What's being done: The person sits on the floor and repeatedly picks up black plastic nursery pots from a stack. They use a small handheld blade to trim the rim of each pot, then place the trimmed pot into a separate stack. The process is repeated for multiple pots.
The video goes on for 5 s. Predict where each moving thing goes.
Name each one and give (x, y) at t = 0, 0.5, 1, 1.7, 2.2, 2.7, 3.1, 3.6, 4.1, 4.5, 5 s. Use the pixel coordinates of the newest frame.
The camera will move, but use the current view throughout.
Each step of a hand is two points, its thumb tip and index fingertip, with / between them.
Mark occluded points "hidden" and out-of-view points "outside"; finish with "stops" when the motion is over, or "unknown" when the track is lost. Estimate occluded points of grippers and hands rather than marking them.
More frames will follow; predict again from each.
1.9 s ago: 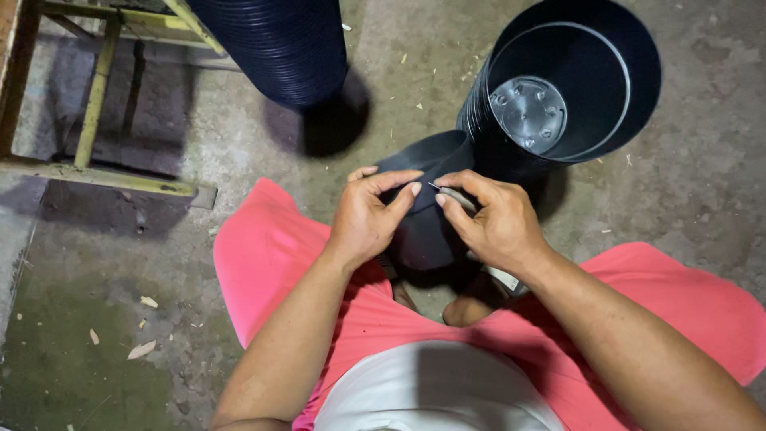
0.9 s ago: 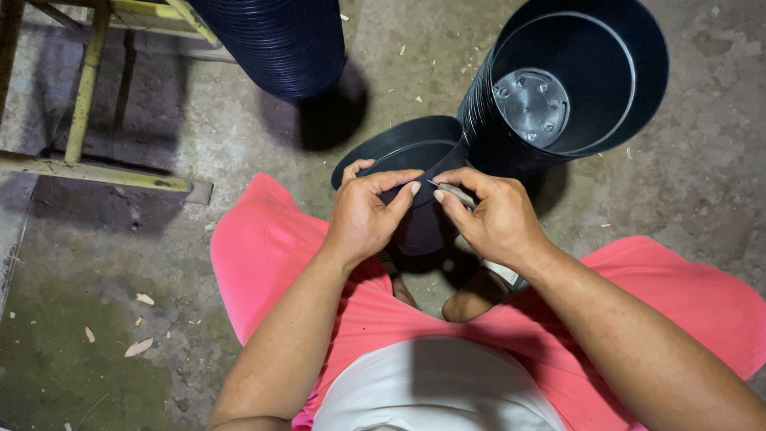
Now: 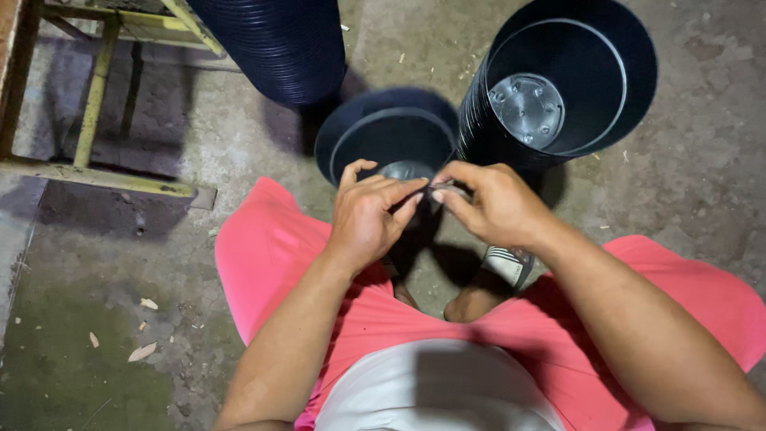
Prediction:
black plastic nursery pot: (390, 153) (398, 125) (476, 162) (386, 176) (392, 177) (381, 173) (360, 167) (372, 153) (388, 167) (434, 179) (412, 140)
small handheld blade: (450, 190) (501, 158) (594, 107) (470, 178) (428, 202) (423, 203) (420, 206) (442, 203) (488, 163) (541, 122) (512, 142)
left hand: (416, 200)/(420, 185) (452, 220)/(462, 184) (436, 282)/(454, 265) (389, 193)/(392, 178) (394, 194)/(399, 177) (392, 198)/(396, 182) (399, 213)/(406, 191) (410, 217)/(415, 196) (448, 247)/(459, 212) (428, 285)/(438, 268) (417, 247)/(424, 228)
right hand: (444, 198)/(443, 188) (478, 159)/(493, 158) (559, 112)/(565, 114) (460, 184)/(455, 163) (414, 203)/(414, 189) (409, 205)/(408, 193) (410, 209)/(418, 200) (428, 212)/(429, 207) (461, 170)/(484, 173) (508, 123)/(516, 138) (489, 152)/(497, 144)

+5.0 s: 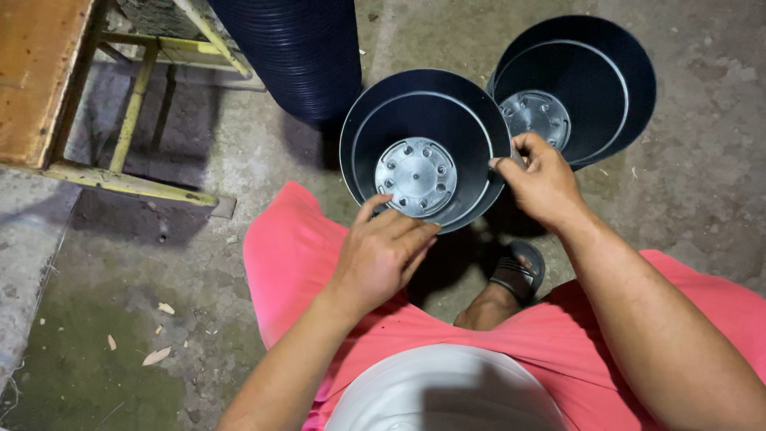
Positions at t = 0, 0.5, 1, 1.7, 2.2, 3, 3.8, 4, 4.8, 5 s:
black plastic nursery pot: (425, 151) (416, 153) (402, 187) (400, 187) (390, 183) outside outside stops
black plastic nursery pot: (572, 92) (572, 92) (572, 92) (572, 92) (572, 92) (572, 92) (572, 92) (575, 84) (530, 66) (464, 112)
small handheld blade: (517, 154) (506, 155) (454, 207) (445, 211) (436, 214) (551, 179) (650, 140) (655, 139) (670, 145) (605, 162)
left hand: (428, 245)/(434, 228) (416, 244)/(428, 224) (412, 209)/(415, 198) (414, 211)/(414, 198) (422, 220)/(426, 206) outside (576, 167)/(576, 150) (581, 155)/(572, 148) (573, 82)/(575, 53) (478, 123)/(480, 98)
right hand: (496, 163)/(503, 156) (484, 158)/(493, 155) (442, 210)/(442, 196) (431, 214)/(432, 203) (428, 217)/(435, 207) (536, 185)/(530, 169) (630, 133)/(627, 119) (640, 136)/(630, 124) (640, 138)/(643, 119) (575, 154)/(579, 133)

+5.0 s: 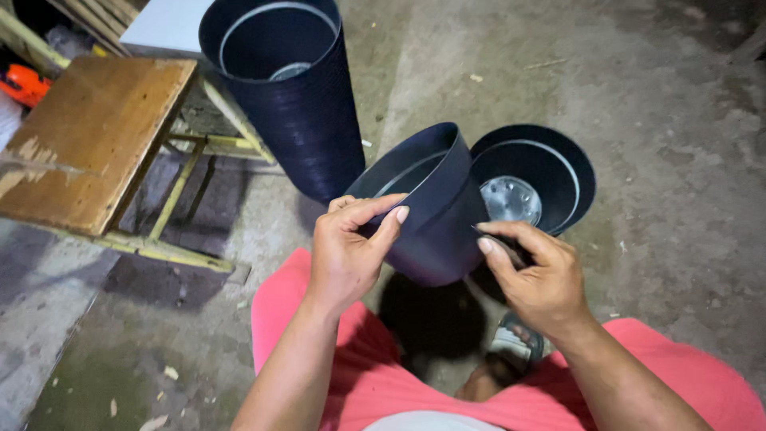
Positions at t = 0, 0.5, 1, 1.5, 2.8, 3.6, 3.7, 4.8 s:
black plastic nursery pot: (421, 204) (408, 252) (401, 251) (388, 238) (448, 237) (383, 257) stops
small handheld blade: (505, 245) (432, 265) (431, 264) (425, 269) (544, 208) (480, 250) (454, 261) (411, 287)
left hand: (403, 216)/(403, 199) (398, 259)/(399, 245) (399, 260)/(402, 247) (407, 274)/(411, 262) (395, 325)/(412, 307) (371, 280)/(372, 268) (368, 271)/(371, 258) (384, 283)/(387, 265)
right hand: (482, 239)/(483, 224) (416, 265)/(417, 249) (415, 266)/(414, 250) (415, 272)/(425, 262) (513, 207)/(528, 224) (465, 245)/(463, 242) (444, 266)/(443, 254) (400, 289)/(397, 274)

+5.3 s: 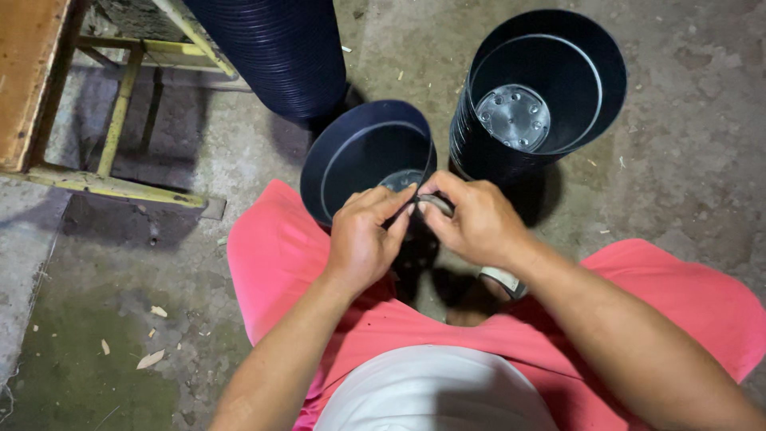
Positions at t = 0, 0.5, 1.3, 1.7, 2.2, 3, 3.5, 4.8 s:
black plastic nursery pot: (369, 168) (371, 159) (380, 152) (392, 145) (391, 149) (371, 183) (372, 188) outside
small handheld blade: (436, 202) (505, 164) (478, 162) (488, 151) (486, 149) (430, 207) (421, 211) (509, 176)
left hand: (409, 211)/(415, 186) (411, 205)/(412, 182) (420, 229)/(424, 222) (392, 234)/(404, 217) (396, 241)/(406, 222) (384, 203)/(386, 190) (391, 205)/(394, 192) (341, 116)/(356, 96)
right hand: (423, 211)/(426, 196) (472, 161)/(473, 168) (449, 173)/(450, 167) (462, 165)/(458, 156) (459, 159)/(458, 157) (416, 207)/(412, 191) (411, 215)/(410, 200) (489, 185)/(481, 175)

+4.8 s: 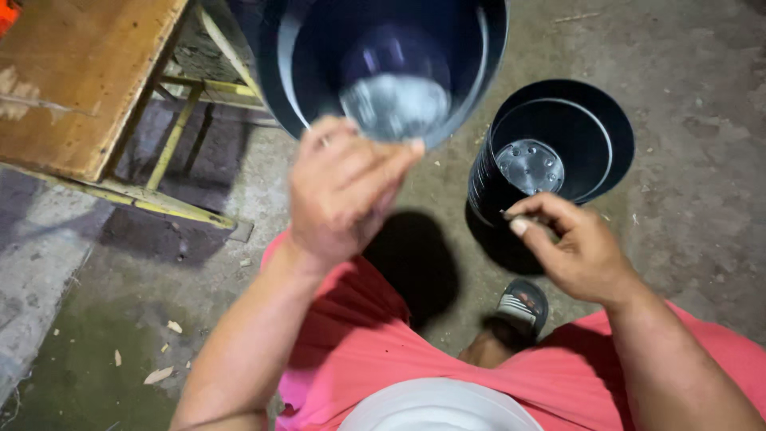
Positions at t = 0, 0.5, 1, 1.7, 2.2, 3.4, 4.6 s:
black plastic nursery pot: (383, 66) outside outside hidden hidden hidden hidden
black plastic nursery pot: (560, 146) (560, 146) (560, 146) (574, 130) (604, 113) (580, 95) (455, 130)
small handheld blade: (533, 221) (512, 242) (553, 227) (588, 203) (524, 238) hidden (517, 210)
left hand: (397, 160)/(414, 145) (366, 26)/outside (533, 209)/(554, 189) (556, 188)/(554, 180) (553, 48)/(550, 53) (502, 42)/(513, 41) (442, 119)/(442, 107)
right hand: (514, 228)/(506, 219) (498, 246)/(496, 235) (534, 227)/(534, 210) (578, 198)/(578, 188) (523, 240)/(529, 227) (445, 307)/(445, 294) (506, 214)/(505, 195)

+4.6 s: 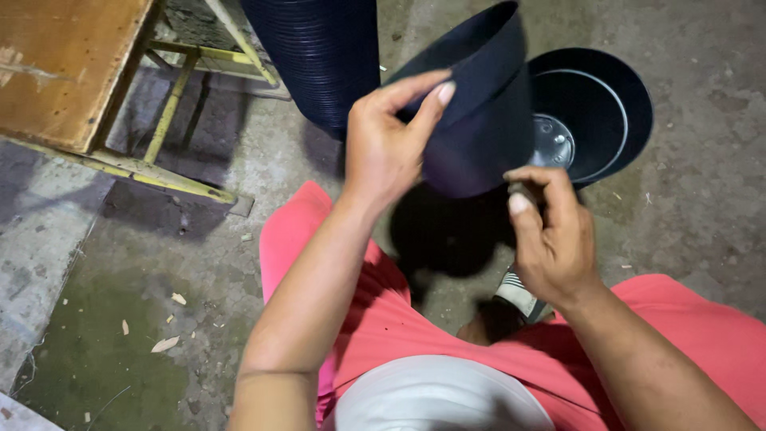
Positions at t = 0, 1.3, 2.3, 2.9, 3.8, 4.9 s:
black plastic nursery pot: (461, 105) (434, 167) (436, 120) (487, 136) (431, 192) (408, 167)
small handheld blade: (524, 195) (478, 197) (525, 176) (621, 139) (464, 218) (463, 223)
left hand: (448, 95)/(447, 81) (447, 189)/(450, 176) (468, 208)/(479, 184) (429, 229)/(441, 215) (426, 202)/(430, 190) (442, 222)/(449, 207)
right hand: (512, 199)/(512, 178) (466, 196)/(469, 181) (503, 170)/(510, 183) (584, 132)/(589, 156) (450, 217)/(450, 199) (452, 226)/(460, 213)

